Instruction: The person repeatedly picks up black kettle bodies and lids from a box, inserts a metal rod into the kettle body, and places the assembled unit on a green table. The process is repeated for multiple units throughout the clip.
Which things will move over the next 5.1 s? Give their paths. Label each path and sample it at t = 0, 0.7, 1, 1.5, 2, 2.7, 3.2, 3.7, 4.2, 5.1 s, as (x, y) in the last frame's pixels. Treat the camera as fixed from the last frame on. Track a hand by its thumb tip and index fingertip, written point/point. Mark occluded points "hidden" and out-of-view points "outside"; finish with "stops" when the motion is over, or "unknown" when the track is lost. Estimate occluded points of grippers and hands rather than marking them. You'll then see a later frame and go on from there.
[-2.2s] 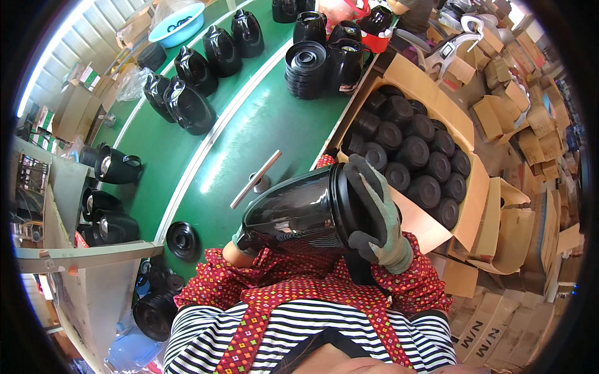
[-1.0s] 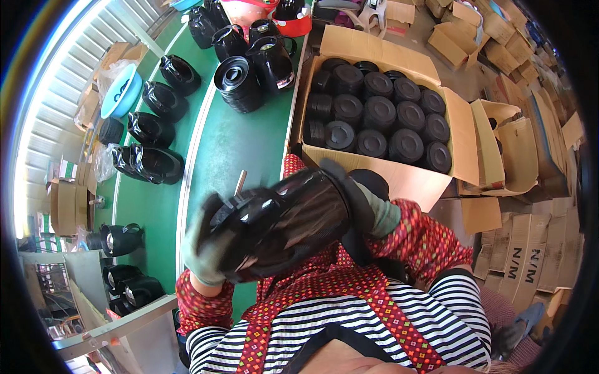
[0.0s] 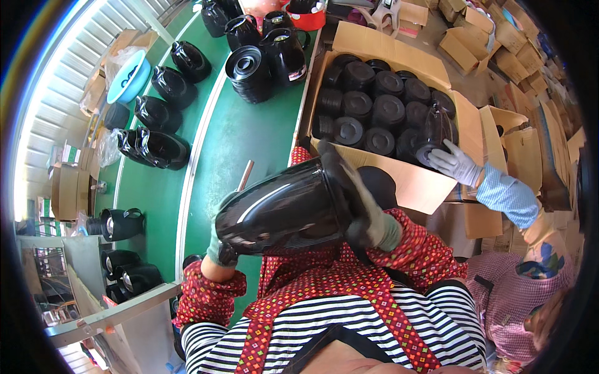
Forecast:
black kettle body: (281, 211) (287, 213) (328, 202) (341, 231) (338, 215) (338, 215) (338, 215) (338, 215) (338, 215) (299, 173)
metal T-handle wrench: (244, 178) (244, 178) (244, 178) (241, 191) (250, 179) (332, 176) (335, 185) (339, 186) (336, 192) (252, 199)
round black screw lid: (344, 198) (351, 203) (391, 172) (338, 197) (333, 193) (333, 193) (342, 197) (340, 209) (329, 207) (315, 113)
left hand: (254, 218)/(247, 198) (284, 213)/(289, 192) (299, 219)/(290, 193) (247, 211)/(229, 181) (253, 204)/(243, 174) (390, 206)/(390, 179) (304, 202)/(324, 210) (324, 196)/(324, 157) (328, 177)/(335, 162) (281, 253)/(249, 206)
right hand: (357, 181)/(324, 142) (339, 236)/(328, 173) (377, 145)/(358, 135) (321, 197)/(313, 187) (309, 162)/(291, 143) (320, 174)/(314, 177) (346, 202)/(340, 174) (341, 202)/(337, 167) (350, 187)/(345, 156) (325, 117)/(306, 124)

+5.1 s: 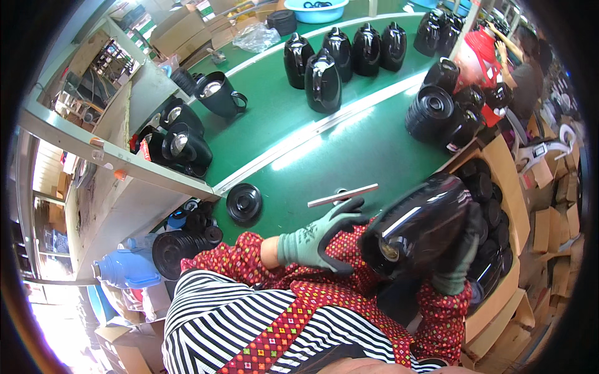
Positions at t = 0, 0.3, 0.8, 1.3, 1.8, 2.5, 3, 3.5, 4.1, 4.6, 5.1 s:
black kettle body: (416, 227) (311, 141) (257, 75) (272, 69) stops
black kettle body: (220, 95) (220, 95) (220, 95) (220, 99) (354, 157) (358, 241) (337, 205) (371, 212) (386, 239) (397, 239) (402, 240)
round black screw lid: (450, 220) (450, 220) (450, 220) (450, 220) (450, 220) (450, 220) (437, 221) (449, 224) (431, 260) (435, 263) (438, 265)
left hand: (346, 265)/(364, 213) (279, 154)/(280, 144) (268, 76)/(257, 80) (224, 104)/(210, 95) (327, 190)/(327, 176) (362, 214)/(370, 214) (349, 208)/(355, 206) (376, 213)/(384, 207) (364, 245)/(378, 224) (366, 227)/(368, 194) (365, 224)/(370, 194)
right hand: (465, 211)/(449, 200) (403, 184)/(394, 176) (416, 221)/(405, 215) (401, 214)/(390, 209) (364, 164)/(380, 148) (422, 225)/(414, 200) (418, 223)/(441, 204) (452, 214)/(462, 203) (430, 277)/(446, 230) (454, 258)/(447, 224) (452, 250)/(435, 222)

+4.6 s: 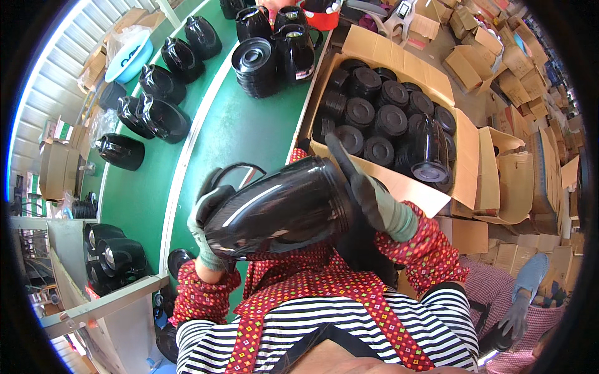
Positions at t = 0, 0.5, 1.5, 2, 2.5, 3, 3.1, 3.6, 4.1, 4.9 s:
black kettle body: (276, 210) (280, 209) (297, 206) (294, 222) (344, 212) (335, 248) (333, 247) (341, 231) stops
metal T-handle wrench: (247, 179) (247, 179) (247, 179) (247, 179) (247, 179) (236, 196) (244, 188) (339, 211) (338, 202) (336, 187)
round black screw lid: (344, 194) (349, 194) (364, 199) (357, 219) (392, 168) (332, 211) (329, 212) (329, 210) (357, 206) (333, 214)
left hand: (253, 219)/(233, 191) (248, 217)/(232, 191) (266, 213)/(249, 184) (301, 236)/(313, 202) (304, 241)/(305, 211) (230, 215)/(227, 187) (233, 212)/(233, 185) (327, 213)/(344, 163) (341, 236)/(341, 223) (317, 190)/(336, 163)
right hand: (352, 178)/(327, 149) (344, 172)/(312, 159) (355, 184)/(329, 158) (339, 269)/(330, 188) (383, 158)/(359, 149) (322, 201)/(314, 197) (321, 196)/(310, 187) (321, 178)/(311, 160) (329, 192)/(323, 173) (344, 206)/(340, 174)

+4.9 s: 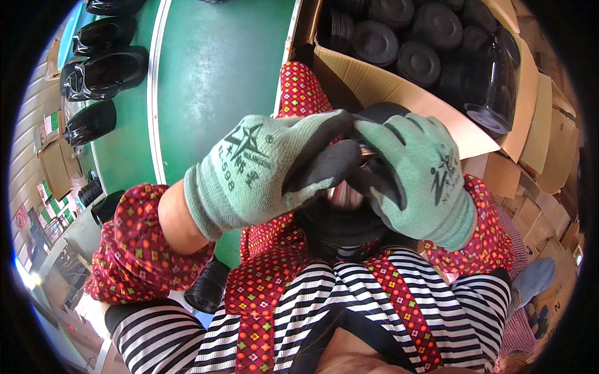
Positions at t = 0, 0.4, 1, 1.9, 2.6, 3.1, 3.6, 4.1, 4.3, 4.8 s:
black kettle body: (344, 242) (344, 242) (344, 242) (344, 242) (344, 242) (344, 242) (363, 215) (131, 147) (109, 106) (111, 96)
metal T-handle wrench: (354, 164) (365, 152) (376, 169) (348, 173) (356, 174) (244, 102) (220, 136) stops
round black screw lid: (343, 215) (351, 197) (362, 213) hidden (326, 188) (361, 192) (412, 125) hidden hidden hidden
left hand: (319, 170)/(357, 116) (341, 146)/(358, 108) (340, 173)/(364, 134) (440, 209)/(452, 161) (387, 306)/(417, 282) (275, 101)/(292, 53) (283, 190)/(262, 140) (148, 175)/(157, 157) (115, 115)/(122, 111) (125, 179)/(105, 200)
right hand: (365, 181)/(363, 128) (376, 181)/(390, 125) (368, 119)/(354, 85) (311, 178)/(282, 158) (341, 151)/(324, 123) (420, 188)/(389, 120) (453, 158)/(428, 120) (276, 94)/(265, 75) (266, 133)/(258, 112) (268, 145)/(259, 129)

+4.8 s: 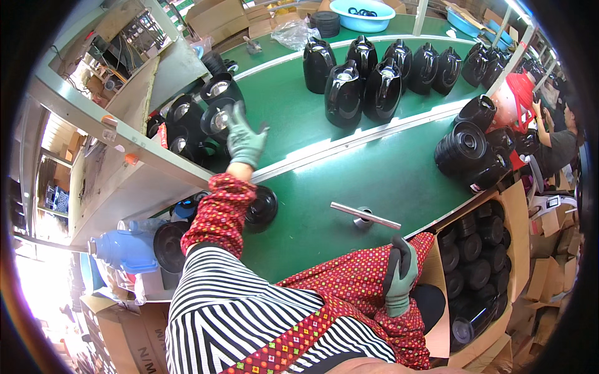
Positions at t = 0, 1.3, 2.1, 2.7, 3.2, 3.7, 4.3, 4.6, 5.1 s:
black kettle body: (222, 122) (393, 269) (377, 240) (395, 262) (403, 279) (412, 288) (417, 284) (410, 279) (410, 279)
round black screw lid: (453, 257) (453, 257) (449, 250) (442, 288) (434, 301) (438, 314) (446, 312) (437, 310) (441, 313)
left hand: (269, 125)/(241, 102) (400, 269)/(417, 245) (385, 246)/(392, 232) (374, 256)/(388, 245) (380, 261)/(397, 237) (389, 277)/(412, 243) (401, 259)/(409, 236) (388, 272)/(408, 238) (389, 252)/(397, 235)
right hand: (394, 251)/(397, 240) (430, 287)/(417, 267) (436, 251)/(459, 244) (438, 311)/(460, 269) (454, 289)/(441, 272) (468, 281)/(437, 268) (456, 312)/(473, 276) (467, 299)/(444, 269) (449, 325)/(467, 281)

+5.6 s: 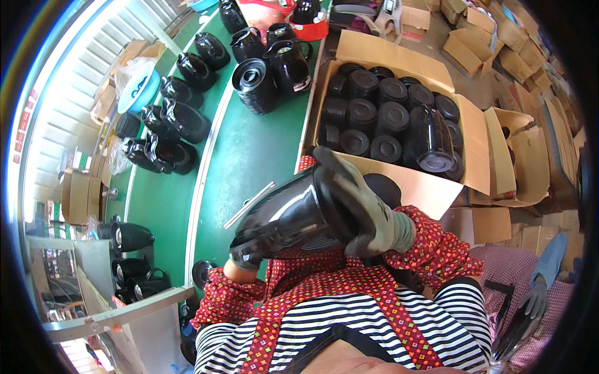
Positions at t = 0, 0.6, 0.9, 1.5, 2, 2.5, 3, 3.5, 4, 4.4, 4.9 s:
black kettle body: (285, 217) (311, 192) (344, 222) (339, 236) (345, 238) (351, 239) (351, 239) (351, 239) (343, 231) (335, 181) (172, 190)
metal T-handle wrench: (249, 206) (249, 206) (249, 206) (260, 177) (280, 170) (303, 163) (328, 155) (335, 165) (273, 164) (252, 203) (252, 207)
round black screw lid: (341, 203) (356, 158) (346, 184) (335, 210) (344, 210) (354, 211) (346, 218) (328, 206) (342, 204) (363, 124) hidden
left hand: (285, 214)/(291, 191) (290, 207)/(278, 186) (334, 281)/(352, 263) (247, 211)/(247, 193) (337, 215)/(355, 183) (323, 214)/(328, 220) (337, 202)/(330, 156) (336, 175)/(345, 163) (268, 177)/(265, 168) (273, 229)/(248, 197) (168, 207)/(173, 204)
right hand: (339, 232)/(320, 165) (367, 161)/(347, 147) (361, 183)/(354, 174) (351, 197)/(346, 187) (331, 185)/(321, 173) (343, 196)/(334, 178) (342, 212)/(336, 178) (349, 204)/(348, 167) (354, 241)/(350, 191) (374, 145)/(369, 134) (281, 187)/(277, 167)

